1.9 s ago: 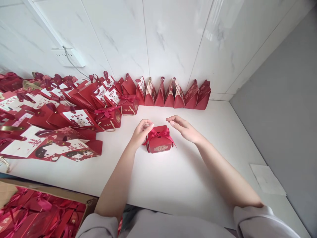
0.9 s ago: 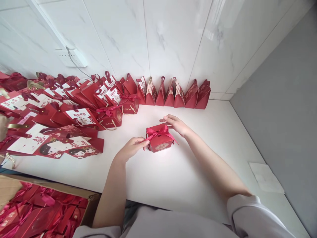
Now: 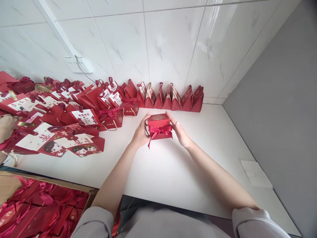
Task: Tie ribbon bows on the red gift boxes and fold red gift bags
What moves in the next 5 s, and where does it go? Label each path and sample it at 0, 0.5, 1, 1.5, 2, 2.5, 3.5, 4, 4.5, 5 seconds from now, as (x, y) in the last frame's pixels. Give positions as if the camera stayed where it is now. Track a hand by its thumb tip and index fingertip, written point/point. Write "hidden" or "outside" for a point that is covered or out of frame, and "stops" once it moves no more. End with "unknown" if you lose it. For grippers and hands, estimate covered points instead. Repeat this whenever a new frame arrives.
red gift box with ribbon bow and red cord handles: (159, 127) (159, 132) (161, 130) (152, 123) (152, 122) (151, 122) (155, 125) (159, 126) (160, 126) (164, 122)
left hand: (157, 134)/(151, 115) (158, 142)/(155, 122) unknown

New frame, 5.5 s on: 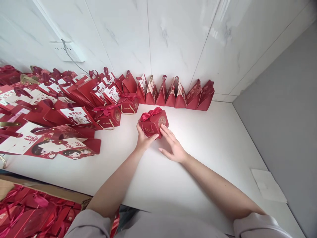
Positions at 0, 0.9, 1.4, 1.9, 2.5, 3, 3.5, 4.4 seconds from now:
red gift box with ribbon bow and red cord handles: (154, 123) (141, 121) (156, 138) (154, 132) (160, 138) outside outside (52, 217)
left hand: (158, 134)/(145, 120) (128, 123)/(139, 119) (150, 149)/(151, 126) (133, 123)/(133, 120) (172, 145)/(161, 125) outside unknown
right hand: (159, 149)/(160, 129) (164, 143)/(159, 139) (175, 133)/(173, 127) (179, 129)/(178, 130) (179, 132)/(180, 130) (178, 135)/(181, 132) (177, 139)/(178, 133) (175, 139)/(176, 134)

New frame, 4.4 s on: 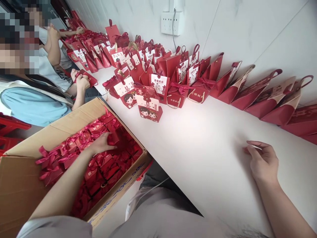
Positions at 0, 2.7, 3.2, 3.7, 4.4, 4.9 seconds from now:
red gift box with ribbon bow and gold cord handles: (177, 96) (184, 91) (193, 101) (242, 159) stops
left hand: (116, 146)/(111, 133) (184, 88)/(183, 78) (198, 105)/(185, 91) (236, 133)/(239, 131) (235, 150)/(231, 146) (242, 145)/(224, 146)
right hand: (247, 146)/(250, 142) (245, 140)/(247, 138) (248, 140)/(248, 137) (253, 138)/(251, 136) (270, 172)/(263, 168) (270, 160)/(264, 169)

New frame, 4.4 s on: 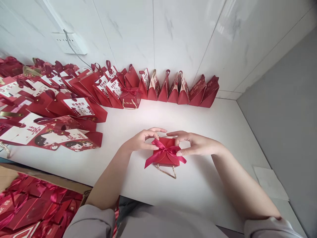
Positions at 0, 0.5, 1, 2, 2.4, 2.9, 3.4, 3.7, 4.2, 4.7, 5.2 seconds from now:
red gift box with ribbon bow and gold cord handles: (167, 153) (166, 151) (164, 150) (163, 145) stops
left hand: (159, 149)/(157, 147) (161, 143)/(153, 150) (162, 140)/(154, 147) (150, 144)/(144, 152) (150, 147)/(144, 154) (149, 146)/(144, 152) (149, 148)/(143, 153) (151, 149)/(147, 152) (150, 148)/(147, 155) (147, 149)/(145, 151) (157, 147)/(159, 144)
right hand: (178, 156)/(178, 152) (175, 146)/(179, 153) (174, 141)/(177, 151) (173, 137)/(176, 145) (171, 136)/(170, 144) (172, 138)/(170, 145) (171, 137)/(176, 145) (172, 138)/(175, 145) (171, 137)/(171, 144) (171, 138)/(169, 144) (169, 140)/(169, 146)

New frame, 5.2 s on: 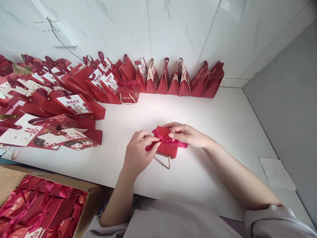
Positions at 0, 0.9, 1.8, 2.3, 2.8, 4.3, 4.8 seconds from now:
left hand: (157, 143)/(159, 140) (165, 145)/(162, 146) (164, 142)/(162, 146) (165, 144)/(161, 149) (161, 147)/(147, 153) (166, 148)/(157, 146) (165, 150)/(157, 147)
right hand: (170, 135)/(169, 141) (171, 142)/(174, 142) (169, 139)/(172, 144) (169, 134)/(172, 141) (173, 140)/(181, 141) (190, 148)/(179, 140) (186, 146)/(186, 152)

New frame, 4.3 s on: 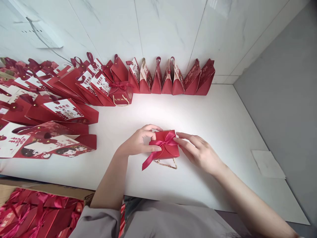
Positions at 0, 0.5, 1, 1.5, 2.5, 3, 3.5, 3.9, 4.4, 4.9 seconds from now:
left hand: (162, 149)/(154, 148) (161, 151)/(154, 149) (161, 149)/(152, 143) (161, 148)/(151, 146) (161, 149)/(156, 142) (162, 146)/(159, 141) (167, 141)/(159, 142) (165, 140)/(156, 142) stops
right hand: (186, 147)/(175, 141) (182, 146)/(182, 152) (183, 155)/(185, 160) (184, 143)/(184, 152) (185, 154)/(193, 158) (187, 154)/(197, 156) (179, 148)/(182, 153) (186, 148)/(181, 149) (180, 157)/(183, 171) (191, 159)/(198, 170)

